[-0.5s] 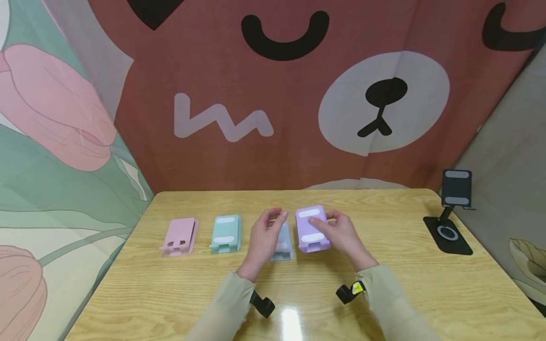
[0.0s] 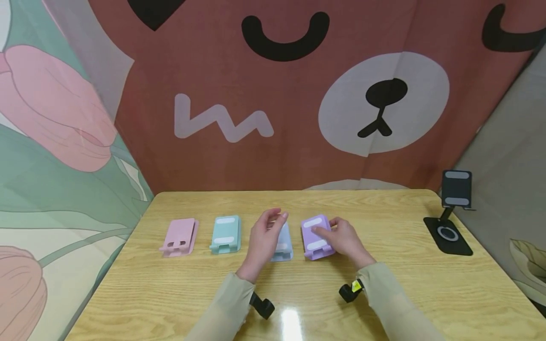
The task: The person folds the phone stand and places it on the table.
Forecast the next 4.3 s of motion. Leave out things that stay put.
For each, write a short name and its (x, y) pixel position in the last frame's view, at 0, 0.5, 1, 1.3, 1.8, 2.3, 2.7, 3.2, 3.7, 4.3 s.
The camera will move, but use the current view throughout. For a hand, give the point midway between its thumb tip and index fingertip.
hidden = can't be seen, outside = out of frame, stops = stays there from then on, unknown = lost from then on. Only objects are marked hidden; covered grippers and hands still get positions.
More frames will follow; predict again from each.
black phone stand: (452, 207) (452, 207) (452, 207) (452, 207) (452, 207) (452, 207) (452, 207) (452, 205) (435, 194) (411, 178)
right hand: (323, 228) (326, 232) (329, 235) (333, 230) (389, 200) (464, 188) (484, 192) (475, 190) unknown

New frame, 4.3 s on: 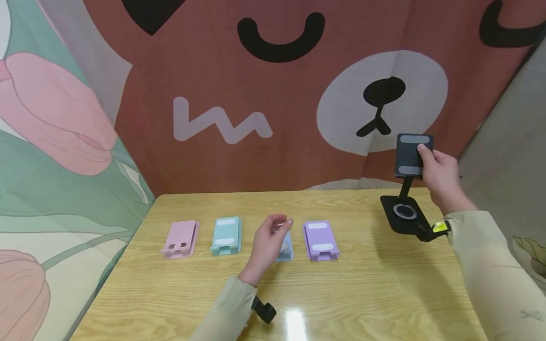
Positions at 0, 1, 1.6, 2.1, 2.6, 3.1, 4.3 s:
black phone stand: (409, 177) (354, 180) (323, 188) (308, 195) (300, 200) (297, 204) (289, 218)
left hand: (291, 219) (297, 220) (300, 219) (300, 216) (294, 218) (288, 217) (282, 212)
right hand: (419, 151) (361, 144) (328, 151) (313, 162) (307, 168) (306, 175) (288, 200)

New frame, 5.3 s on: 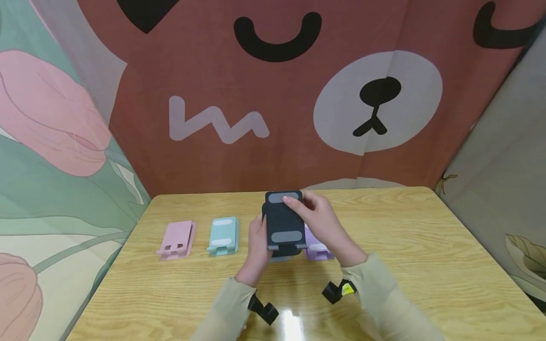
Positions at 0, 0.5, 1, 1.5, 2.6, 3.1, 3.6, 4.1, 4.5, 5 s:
black phone stand: (284, 223) (287, 225) (290, 224) (290, 223) (291, 226) (292, 227) (293, 228) (295, 228) (303, 229) (334, 224)
left hand: (278, 209) (277, 209) (279, 212) (282, 212) (284, 211) (285, 213) (287, 215) (289, 215) (294, 215) (289, 212)
right hand: (289, 202) (295, 205) (296, 206) (296, 204) (298, 208) (298, 210) (300, 212) (301, 211) (310, 209) (342, 206)

